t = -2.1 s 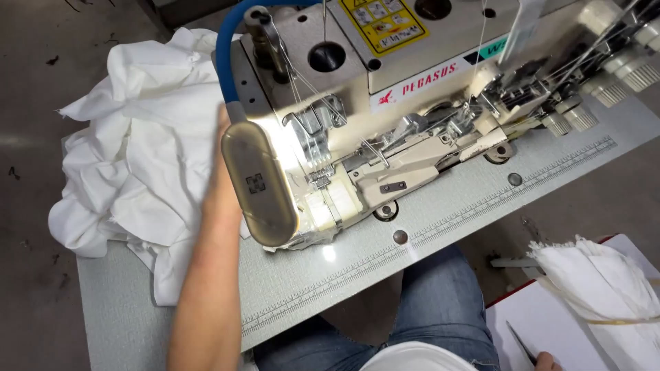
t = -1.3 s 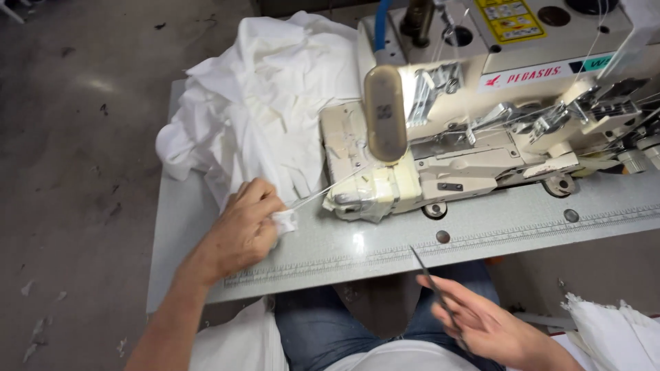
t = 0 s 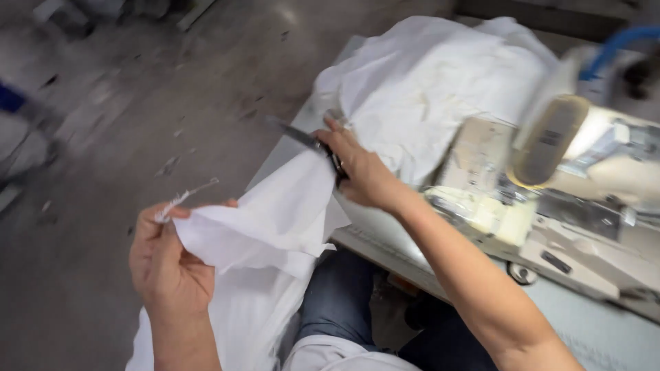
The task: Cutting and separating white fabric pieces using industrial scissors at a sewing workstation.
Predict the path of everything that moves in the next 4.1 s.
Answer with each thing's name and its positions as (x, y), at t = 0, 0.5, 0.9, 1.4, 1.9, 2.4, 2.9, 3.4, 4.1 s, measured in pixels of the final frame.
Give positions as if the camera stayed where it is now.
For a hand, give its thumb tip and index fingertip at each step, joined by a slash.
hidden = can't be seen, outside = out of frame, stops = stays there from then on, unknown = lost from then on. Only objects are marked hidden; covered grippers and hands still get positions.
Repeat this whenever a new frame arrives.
metal scissors with black handles: (318, 146) (230, 174) (212, 234) (288, 272) (272, 286) (236, 314) (222, 264) (300, 315) (295, 316)
white fabric piece: (270, 216) (152, 300) (9, 340) (142, 304) outside outside (42, 352) (181, 339) (193, 336)
white fabric piece: hidden (343, 143) (249, 207) (310, 207) stops
left hand: (177, 219)/(180, 219) (70, 300)/(81, 302) outside (179, 370)/(180, 369) (142, 367)/(140, 360) (158, 354)/(178, 342) (57, 367)/(67, 354) outside/(139, 364) (172, 263)/(167, 256)
right hand: (347, 181)/(316, 142) (250, 201)/(252, 200) (202, 267)/(194, 258) (271, 291)/(280, 285) (252, 297)/(264, 297) (204, 344)/(220, 345) (202, 306)/(215, 295) (290, 352)/(296, 323) (285, 330)/(291, 316)

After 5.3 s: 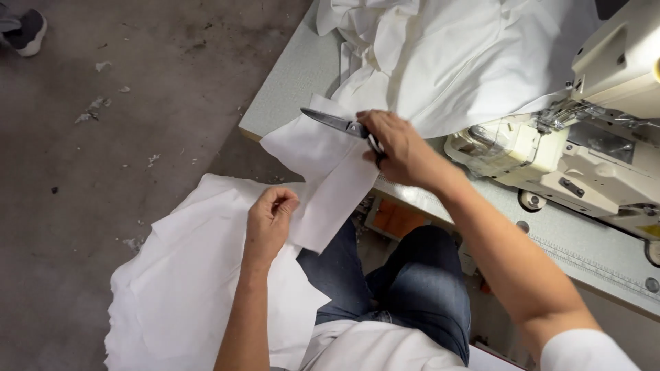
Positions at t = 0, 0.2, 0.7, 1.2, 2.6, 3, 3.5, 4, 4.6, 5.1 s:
metal scissors with black handles: (353, 129) (370, 134) (409, 101) (420, 56) (357, 125) (408, 101) (395, 104) (391, 108) (400, 109) (393, 115)
white fabric piece: (325, 170) (330, 156) (350, 163) (316, 152) (347, 177) (330, 191) (237, 227) (224, 227) (221, 280) (224, 276)
left hand: (296, 194)/(295, 196) (324, 201)/(295, 172) (312, 192)/(316, 186) (265, 117)/(263, 116) (346, 151)/(347, 143) (327, 157)/(322, 160) (229, 234)/(230, 200) (211, 250)/(213, 251) (218, 346)/(205, 350) (185, 347)/(177, 343)
right hand: (365, 158)/(360, 130) (384, 151)/(382, 135) (403, 138)/(410, 133) (420, 101)/(429, 98) (387, 160)/(370, 122) (383, 152)/(369, 109) (369, 129)/(385, 135) (373, 134)/(394, 142) (379, 133)/(396, 142) (375, 142)/(392, 150)

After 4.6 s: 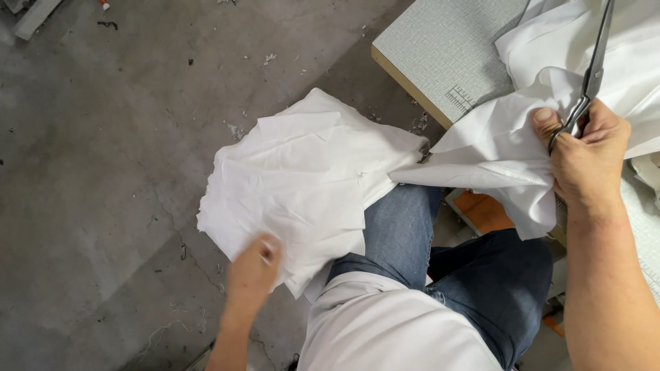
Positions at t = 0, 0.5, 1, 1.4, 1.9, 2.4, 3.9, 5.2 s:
metal scissors with black handles: (591, 82) (576, 88) (441, 63) outside outside outside (370, 204) (509, 114)
white fabric piece: (299, 196) (301, 193) (287, 211) (287, 211) (287, 211) (287, 211) hidden hidden
white fabric piece: (500, 149) (499, 155) (427, 152) (385, 129) (329, 55) (246, 61) (278, 187) (278, 187)
white fabric piece: hidden hidden hidden hidden hidden hidden (453, 102) (425, 116)
left hand: (279, 249)/(267, 247) (254, 236)/(249, 230) (404, 166)/(392, 132) (316, 124)/(314, 121) (237, 66)/(233, 88) (126, 117)/(138, 110) (360, 198)/(346, 171) (355, 134)/(367, 132)
right hand: (539, 107)/(557, 125) (529, 115)/(547, 134) (418, 124)/(418, 129) (423, 13)/(432, 11) outside (282, 21)/(291, 14) (351, 237)/(364, 194) (510, 151)/(524, 147)

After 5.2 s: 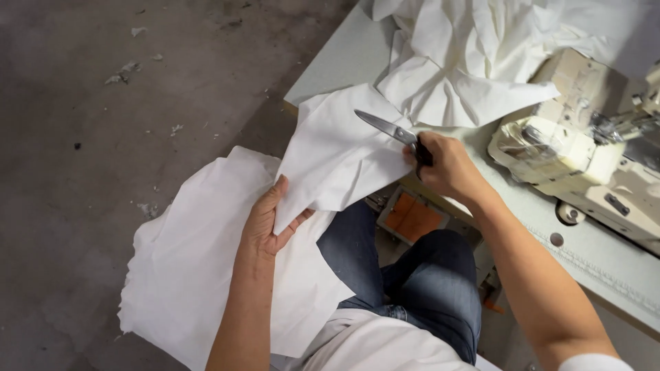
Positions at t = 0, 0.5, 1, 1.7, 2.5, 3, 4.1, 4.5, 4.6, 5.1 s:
metal scissors with black handles: (402, 136) (339, 159) (299, 275) (302, 233) (338, 260) (312, 233) (427, 144) (465, 191) (464, 164) (290, 250)
white fabric piece: (340, 149) (224, 156) (237, 248) (187, 204) (221, 239) (221, 239) (221, 239) (221, 239) (221, 239) hidden
white fabric piece: hidden (366, 105) (372, 142) (372, 142) (372, 142) (372, 142) (379, 133) (385, 175) (368, 190) (213, 223)
left hand: (285, 177)/(295, 173) (126, 148)/(118, 151) (166, 271)/(128, 254) (82, 214)/(34, 188) (274, 237)/(271, 221) (288, 232)/(274, 214) (359, 228)/(365, 231) (323, 183)/(337, 176) (293, 169)/(304, 161) (163, 261)/(156, 261)
right hand: (412, 164)/(420, 158) (352, 191)/(336, 180) (336, 277)/(314, 270) (327, 252)/(317, 253) (329, 290)/(325, 253) (307, 273)/(312, 227) (421, 172)/(438, 149) (424, 206)/(441, 207) (416, 201)/(423, 186) (296, 281)/(299, 276)

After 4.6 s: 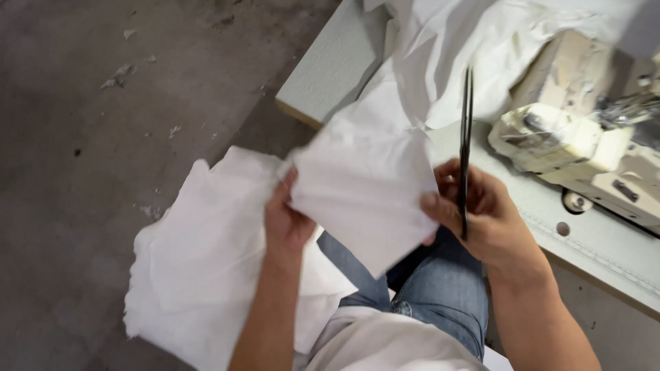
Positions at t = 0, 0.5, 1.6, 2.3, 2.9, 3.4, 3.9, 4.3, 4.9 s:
metal scissors with black handles: (465, 160) (292, 252) (316, 231) (438, 160) (329, 241) (334, 254) (306, 229) (301, 233) (394, 181)
white fabric piece: (366, 191) (212, 228) (218, 236) (218, 236) hidden hidden hidden hidden hidden
white fabric piece: hidden (362, 124) (365, 115) (363, 113) (242, 242) (235, 237) stops
white fabric piece: hidden hidden hidden hidden (421, 151) (400, 160) stops
left hand: (291, 169)/(303, 161) (165, 267)/(159, 266) (296, 231)/(276, 213) (331, 149)/(337, 154) (149, 219)/(138, 207) (213, 243)/(194, 232) (287, 233)/(273, 218) (287, 234)/(277, 218) (319, 243)/(312, 222)
right hand: (417, 199)/(424, 184) (298, 283)/(302, 278) (304, 258)/(308, 228) (423, 189)/(429, 170) (332, 278)/(321, 254) (331, 287)/(327, 246) (298, 270)/(302, 220) (288, 277)/(299, 230) (407, 205)/(404, 187)

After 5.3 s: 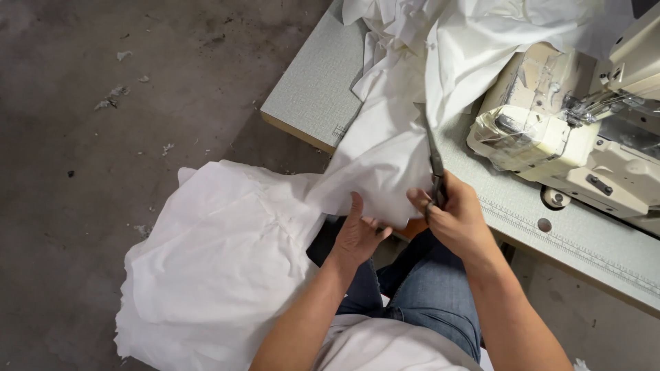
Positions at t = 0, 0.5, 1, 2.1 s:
metal scissors with black handles: (435, 163) (359, 157) (301, 250) (289, 237)
white fabric piece: (376, 165) (260, 151) (218, 256) (204, 252)
left hand: (359, 190)/(373, 191) (162, 148)/(175, 138) (175, 306)/(170, 304) (257, 238)/(247, 226)
right hand: (409, 193)/(426, 198) (320, 192)/(323, 172) (298, 280)/(302, 277) (275, 263)/(280, 238)

